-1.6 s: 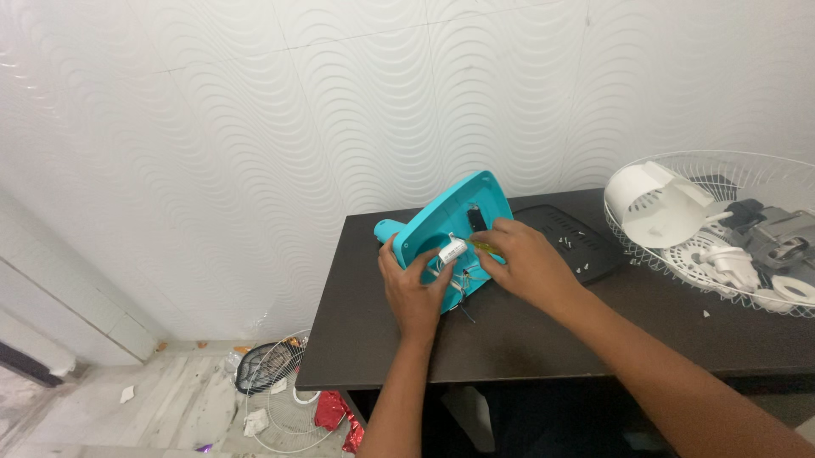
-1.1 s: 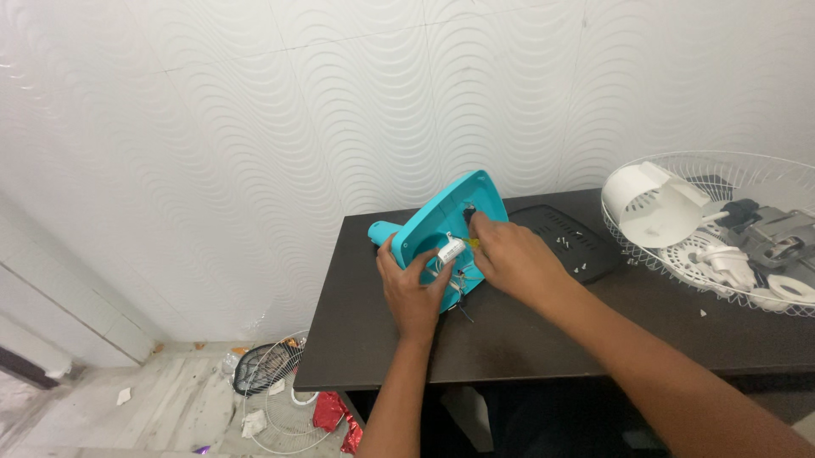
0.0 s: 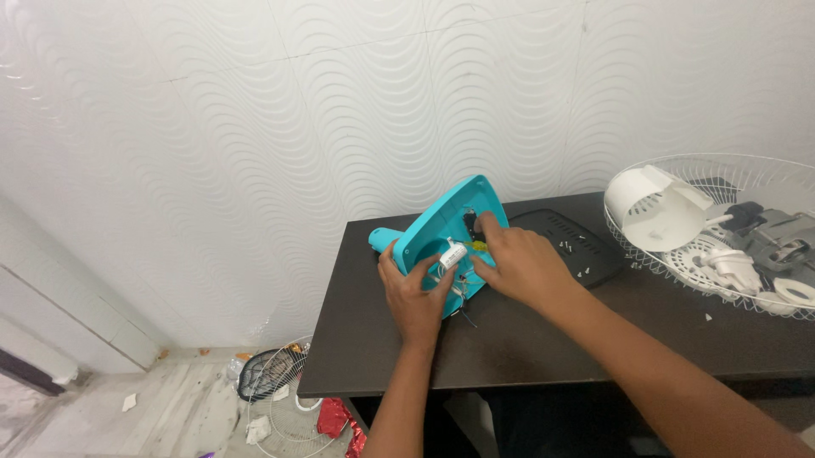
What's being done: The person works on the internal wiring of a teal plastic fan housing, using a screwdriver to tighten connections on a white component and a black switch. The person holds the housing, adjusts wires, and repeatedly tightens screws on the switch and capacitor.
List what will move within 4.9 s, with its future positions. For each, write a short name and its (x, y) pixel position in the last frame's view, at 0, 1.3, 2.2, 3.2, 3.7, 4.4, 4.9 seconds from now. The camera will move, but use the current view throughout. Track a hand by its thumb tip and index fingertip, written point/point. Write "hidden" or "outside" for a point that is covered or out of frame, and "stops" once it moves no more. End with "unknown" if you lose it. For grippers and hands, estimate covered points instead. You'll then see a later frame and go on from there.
yellow-handled screwdriver: (478, 246) (478, 243) (478, 244) (471, 246) (469, 249) (578, 269) (570, 295)
left hand: (456, 271)/(438, 261) (456, 271)/(437, 261) (459, 270)/(438, 257) (458, 270)/(439, 258) (457, 271)/(439, 259) (447, 263)/(434, 247) (415, 255)/(409, 260)
right hand: (471, 252)/(487, 242) (465, 246)/(482, 247) (469, 248)/(476, 242) (474, 244)/(472, 258) (476, 244)/(470, 264) (578, 274)/(579, 273) (568, 312)/(575, 293)

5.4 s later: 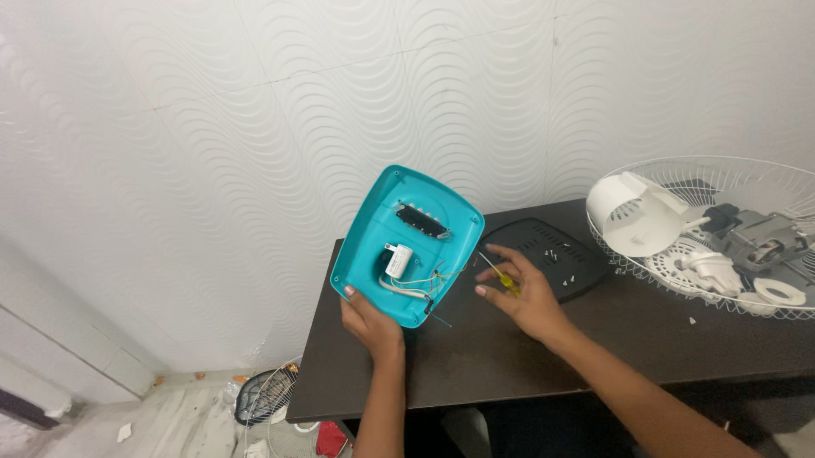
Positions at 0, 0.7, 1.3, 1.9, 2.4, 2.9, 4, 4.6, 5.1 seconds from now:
teal plastic fan housing: (407, 247) (449, 264) (440, 258) (373, 227) (365, 225) (367, 229) (375, 226) (371, 229) (395, 226)
yellow-handled screwdriver: (500, 275) (521, 231) (472, 295) (427, 323) (424, 305) (443, 295) (439, 296) (450, 304) (450, 300)
left hand: (346, 287)/(366, 275) (394, 278)/(402, 290) (381, 280)/(393, 288) (361, 287)/(391, 276) (392, 272)/(401, 260) (406, 279)/(398, 269) (401, 273)/(392, 265) (409, 276)/(389, 268) (425, 279)/(407, 267)
right hand: (481, 290)/(487, 257) (493, 238)/(496, 232) (464, 303)/(471, 291) (417, 331)/(414, 322) (429, 313)/(423, 300) (435, 292)/(430, 272) (432, 301)/(434, 286) (436, 309)/(447, 298) (437, 299)/(428, 274)

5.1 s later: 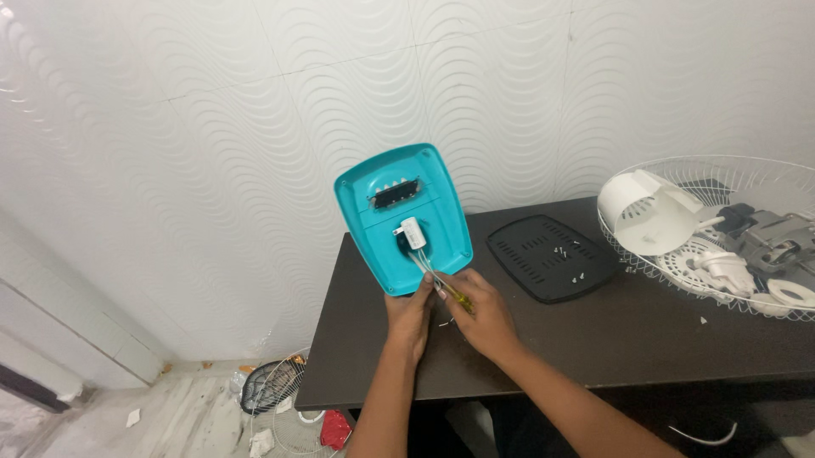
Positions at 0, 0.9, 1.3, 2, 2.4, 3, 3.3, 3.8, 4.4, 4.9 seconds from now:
teal plastic fan housing: (402, 220) (413, 225) (424, 232) (431, 247) stops
yellow-handled screwdriver: (457, 295) (495, 273) (578, 269) (592, 272) (602, 267) (597, 269) stops
left hand: (432, 274)/(413, 262) (434, 280)/(412, 268) (424, 286)/(394, 260) (400, 280)/(375, 254) (437, 267)/(423, 240) (575, 283)/(569, 270) (574, 282)/(570, 276) (526, 263)/(519, 251) (516, 285)/(510, 262) (482, 292)/(477, 276)
right hand: (444, 294)/(435, 269) (482, 273)/(480, 279) (568, 268)/(572, 257) (585, 278)/(585, 272) (590, 274)/(588, 266) (584, 279)/(586, 271) (583, 279)/(585, 273) (586, 275)/(583, 269) (576, 281)/(581, 277) (579, 279)/(585, 276)

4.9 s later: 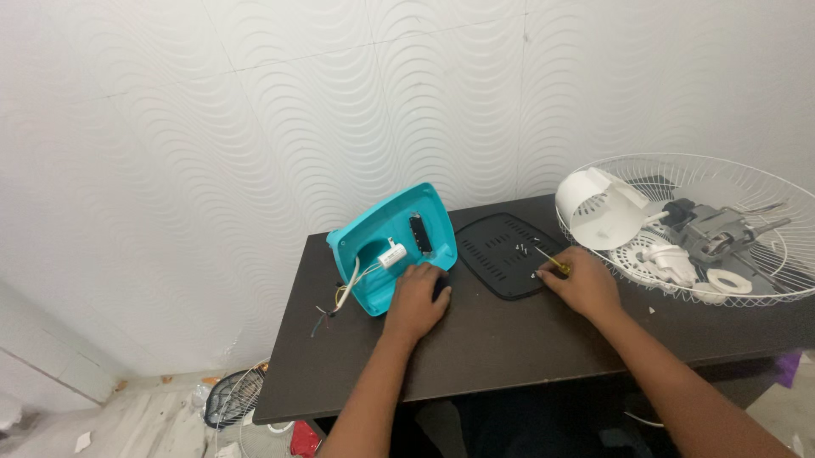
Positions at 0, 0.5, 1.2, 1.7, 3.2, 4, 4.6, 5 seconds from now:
teal plastic fan housing: (395, 247) (362, 262) (368, 265) (375, 261) (383, 258) (400, 244) (419, 243) (425, 242)
yellow-handled screwdriver: (555, 262) (560, 260) (460, 310) (457, 280) (462, 288) (440, 303) stops
left hand: (448, 291)/(444, 276) (412, 299)/(406, 295) (397, 291)/(398, 290) (412, 288)/(394, 268) (417, 295)/(398, 269) (412, 290)/(407, 268) (418, 296)/(406, 284) (421, 288)/(397, 257)
right hand: (541, 275)/(546, 272) (544, 263)/(551, 261) (471, 306)/(454, 301) (444, 282)/(437, 279) (440, 294)/(435, 291) (444, 304)/(433, 302) stops

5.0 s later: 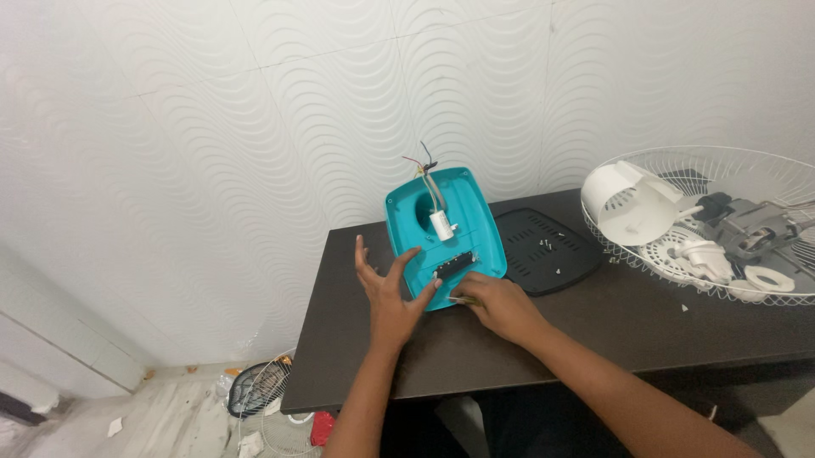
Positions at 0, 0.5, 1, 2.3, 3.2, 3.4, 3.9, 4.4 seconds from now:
yellow-handled screwdriver: (462, 299) (476, 283) (468, 275) (445, 285) (450, 288) (453, 288) (456, 282) (476, 286)
left hand: (441, 282)/(417, 251) (437, 288)/(428, 264) (432, 286)/(426, 272) (430, 288)/(426, 277) stops
right hand: (462, 304)/(454, 295) (462, 288)/(460, 280) (444, 284)/(443, 273) (435, 289)/(437, 280) (441, 289)/(437, 275) (437, 288)/(438, 277) (438, 289)/(446, 269) (472, 291)/(467, 275)

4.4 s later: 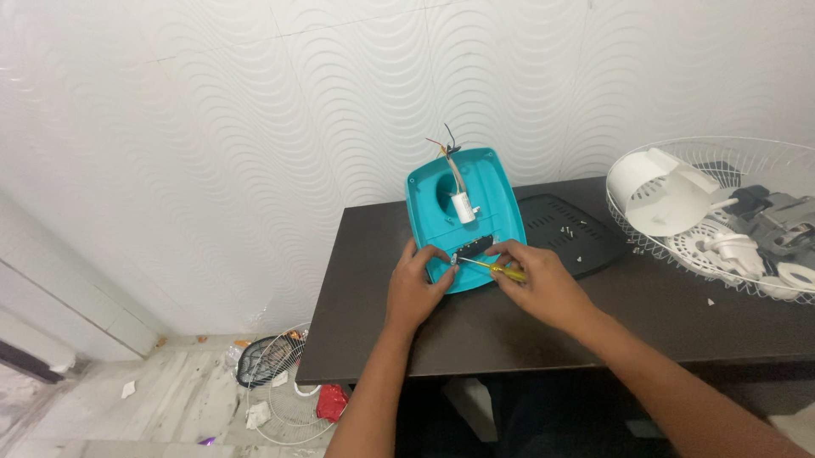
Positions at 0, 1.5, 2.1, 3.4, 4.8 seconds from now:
yellow-handled screwdriver: (498, 270) (471, 261) (466, 262) stops
right hand: (493, 275)/(489, 258) (472, 266)/(470, 257) (465, 272)/(476, 258) (473, 259)/(469, 252) (464, 264)/(480, 260)

